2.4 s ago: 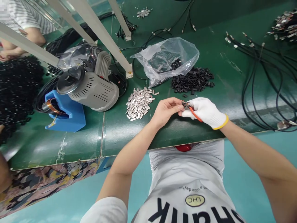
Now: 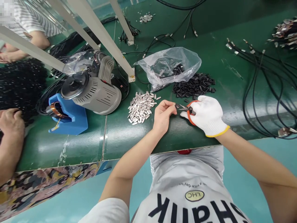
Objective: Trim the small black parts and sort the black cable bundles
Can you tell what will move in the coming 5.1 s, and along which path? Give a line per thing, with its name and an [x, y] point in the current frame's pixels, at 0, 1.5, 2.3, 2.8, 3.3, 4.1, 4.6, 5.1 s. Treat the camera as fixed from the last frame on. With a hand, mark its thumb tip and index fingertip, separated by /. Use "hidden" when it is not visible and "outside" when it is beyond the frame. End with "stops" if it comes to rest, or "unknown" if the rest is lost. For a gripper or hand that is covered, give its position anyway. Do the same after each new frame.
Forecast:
red-handled scissors: [188, 112] [200, 115] [206, 97] [214, 97] [215, 95] [204, 113] [200, 117] [195, 119]
small metal connector with black casing: [177, 107] [185, 108] hidden hidden hidden hidden hidden hidden
left hand: [177, 106]/[174, 107] [185, 111]/[182, 110] [128, 91]/[133, 97] [174, 67]/[179, 72] [175, 66]/[181, 64] [187, 115]/[185, 109] [181, 116]/[180, 114] [181, 116]/[185, 111]
right hand: [185, 113]/[193, 111] [189, 116]/[197, 124] [209, 88]/[201, 101] [221, 84]/[207, 103] [221, 84]/[207, 102] [193, 115]/[192, 111] [192, 117]/[192, 114] [191, 121]/[200, 123]

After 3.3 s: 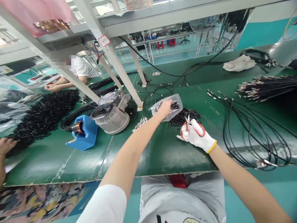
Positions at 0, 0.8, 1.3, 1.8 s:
red-handled scissors: [191, 125] [186, 138] [185, 141] [182, 143]
left hand: [170, 105]/[174, 104] [175, 138]/[174, 133] [170, 138]/[170, 137] [171, 139]/[174, 135]
right hand: [194, 119]/[186, 130] [179, 138]/[179, 135] [179, 140]/[180, 139] [179, 144]/[185, 146]

